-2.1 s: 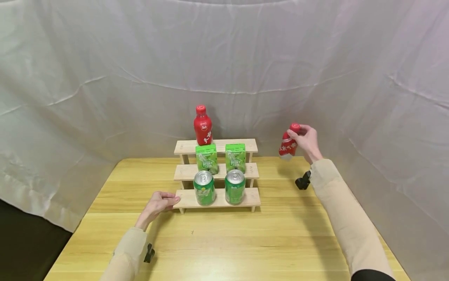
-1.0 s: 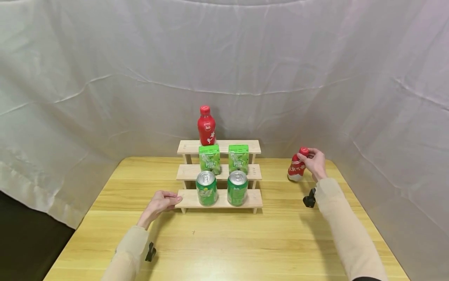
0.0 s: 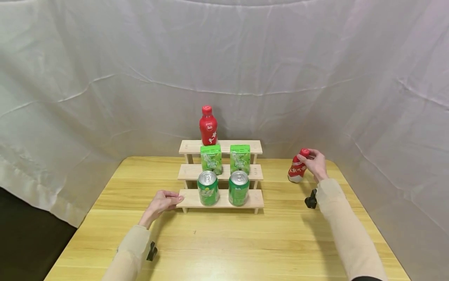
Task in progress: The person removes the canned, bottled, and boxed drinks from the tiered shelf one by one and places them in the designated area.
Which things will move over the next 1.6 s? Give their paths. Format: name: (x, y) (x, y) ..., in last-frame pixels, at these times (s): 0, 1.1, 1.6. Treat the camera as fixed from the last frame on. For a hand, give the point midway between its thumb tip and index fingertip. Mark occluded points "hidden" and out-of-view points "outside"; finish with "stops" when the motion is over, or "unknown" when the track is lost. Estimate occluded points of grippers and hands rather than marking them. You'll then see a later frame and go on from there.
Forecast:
right hand: (304, 152) (263, 124) (228, 119)

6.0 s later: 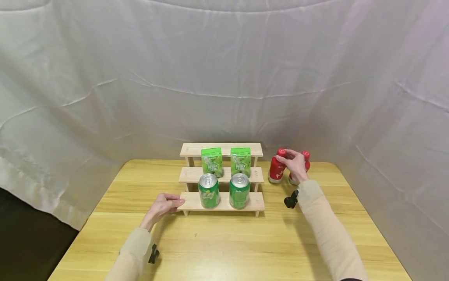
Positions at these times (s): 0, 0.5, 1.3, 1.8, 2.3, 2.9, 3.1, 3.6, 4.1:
green juice carton: (241, 161) (241, 161) (241, 161) (241, 161) (241, 161) (240, 161) (240, 161) (248, 161) (270, 162)
right hand: (281, 152) (281, 154) (280, 154) (279, 147) (254, 146) (245, 150) (245, 151) (253, 150) (277, 152)

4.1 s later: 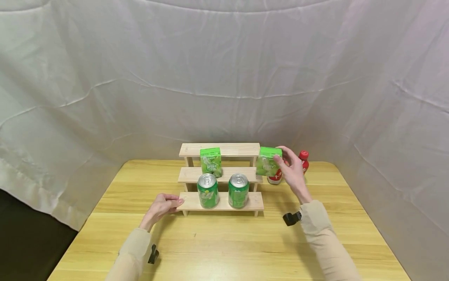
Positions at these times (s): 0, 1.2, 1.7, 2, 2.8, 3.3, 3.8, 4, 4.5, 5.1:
green juice carton: (269, 162) (303, 183) (304, 186) (305, 186) (306, 187) stops
right hand: (276, 152) (310, 173) (310, 174) (312, 174) (315, 174) (315, 172) (306, 161) (299, 156) (273, 149) (240, 147)

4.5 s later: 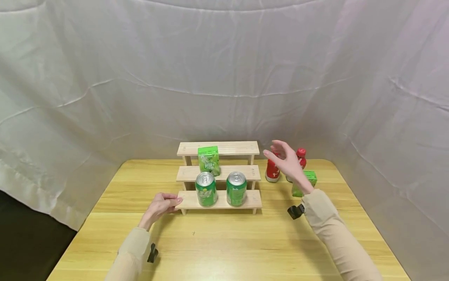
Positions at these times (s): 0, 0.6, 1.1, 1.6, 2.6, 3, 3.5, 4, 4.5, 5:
green juice carton: (209, 160) (209, 160) (209, 160) (209, 160) (216, 159) (234, 154) (262, 155) (275, 167) (276, 178) (274, 181)
right hand: (270, 147) (237, 145) (220, 150) (214, 151) (222, 148) (241, 146) (270, 148) (283, 158) (281, 167) (280, 170)

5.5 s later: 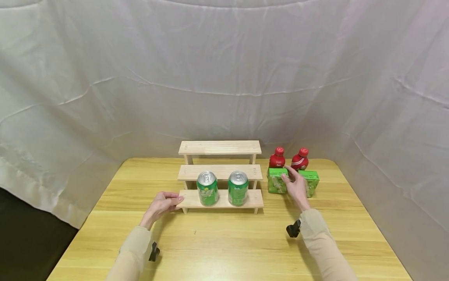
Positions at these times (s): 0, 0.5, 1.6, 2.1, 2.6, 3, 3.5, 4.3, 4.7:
green soda can: (238, 189) (238, 189) (238, 189) (238, 189) (238, 189) (238, 189) (238, 189) (244, 190) (256, 190)
right hand: (285, 170) (288, 170) (276, 169) (264, 168) (247, 174) (237, 179) (236, 181) (243, 182) (256, 182)

